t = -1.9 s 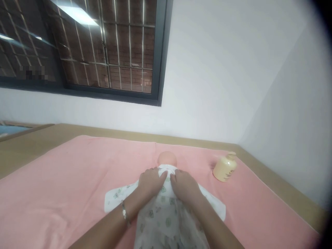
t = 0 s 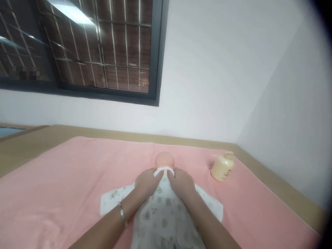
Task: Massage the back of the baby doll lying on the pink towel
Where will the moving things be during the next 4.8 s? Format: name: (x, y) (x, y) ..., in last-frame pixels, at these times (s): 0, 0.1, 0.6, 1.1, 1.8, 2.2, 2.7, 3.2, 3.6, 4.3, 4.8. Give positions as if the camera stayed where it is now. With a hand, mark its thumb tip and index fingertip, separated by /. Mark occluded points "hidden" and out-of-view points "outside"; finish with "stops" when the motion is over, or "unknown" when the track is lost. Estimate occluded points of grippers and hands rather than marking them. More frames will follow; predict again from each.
left hand: (162, 170)/(157, 178) (161, 169)/(157, 178) (162, 178)/(159, 177) (163, 180)/(160, 180) (162, 177)/(159, 180) (164, 181)/(160, 179) (164, 181)/(161, 181) (164, 177)/(161, 179) (164, 176)/(161, 178) (163, 174)/(159, 179) (163, 174)/(159, 179)
right hand: (170, 170)/(174, 175) (170, 171)/(174, 177) (172, 171)/(172, 180) (171, 170)/(172, 179) (169, 175)/(171, 181) (172, 171)/(172, 180) (171, 171)/(172, 181) (172, 173)/(173, 182) (171, 174)/(173, 183) (172, 177)/(172, 184) (170, 170)/(173, 178)

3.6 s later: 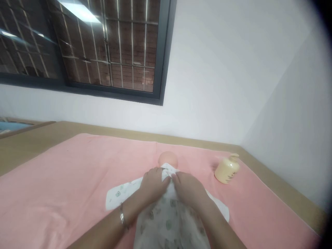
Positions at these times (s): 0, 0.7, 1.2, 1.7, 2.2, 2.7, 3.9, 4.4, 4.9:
right hand: (175, 173)/(176, 183) (176, 177)/(176, 184) (174, 170)/(176, 178) (174, 170)/(177, 176) (174, 170)/(176, 175) (173, 170)/(176, 175) (172, 173)/(176, 181) stops

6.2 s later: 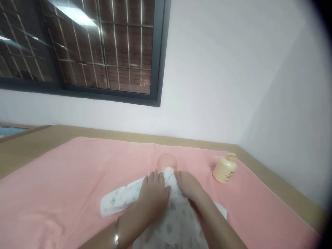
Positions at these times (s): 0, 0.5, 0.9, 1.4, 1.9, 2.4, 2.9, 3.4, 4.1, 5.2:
left hand: (166, 185)/(163, 179) (168, 184)/(163, 177) (165, 181)/(162, 181) (166, 178)/(163, 178) (163, 185)/(161, 187) (166, 179)/(163, 179) (166, 177)/(161, 179) stops
right hand: (176, 170)/(176, 182) (175, 171)/(175, 182) (177, 185)/(174, 184) (176, 187)/(174, 186) (176, 188)/(174, 187) (176, 178)/(176, 181) (175, 171)/(176, 179) stops

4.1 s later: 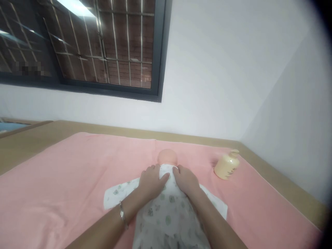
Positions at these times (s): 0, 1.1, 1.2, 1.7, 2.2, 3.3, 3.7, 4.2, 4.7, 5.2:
left hand: (167, 173)/(161, 175) (166, 170)/(161, 175) (166, 173)/(162, 176) (195, 230)/(192, 231) (194, 234)/(203, 238) (196, 239)/(204, 246) (199, 233)/(203, 244) (190, 214)/(197, 218) (197, 226)/(196, 245) (194, 209)/(205, 215)
right hand: (175, 167)/(177, 174) (175, 168)/(176, 175) (176, 171)/(178, 176) (170, 172)/(163, 159) (161, 184)/(155, 172) (162, 179)/(159, 162) (161, 184)/(157, 169) (162, 181)/(157, 168) (162, 181)/(157, 170) (162, 181)/(155, 173)

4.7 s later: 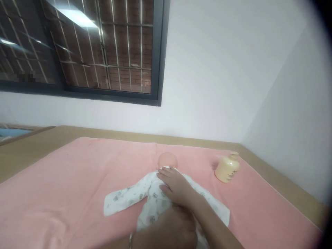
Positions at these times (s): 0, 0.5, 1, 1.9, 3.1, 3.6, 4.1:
baby doll in white patterned onesie: (167, 203) (167, 201) (173, 195) (170, 187) stops
left hand: (198, 230)/outside (194, 212)/(205, 218) (211, 220)/(212, 224) (213, 139)/(221, 147) (150, 158)/(162, 155) (146, 152)/(159, 151) (152, 163)/(167, 164)
right hand: (163, 185)/(157, 173) (162, 185)/(156, 177) (213, 153)/(206, 143) (233, 154)/(223, 148) (142, 205)/(130, 191) (149, 201)/(147, 176) (149, 205)/(150, 175)

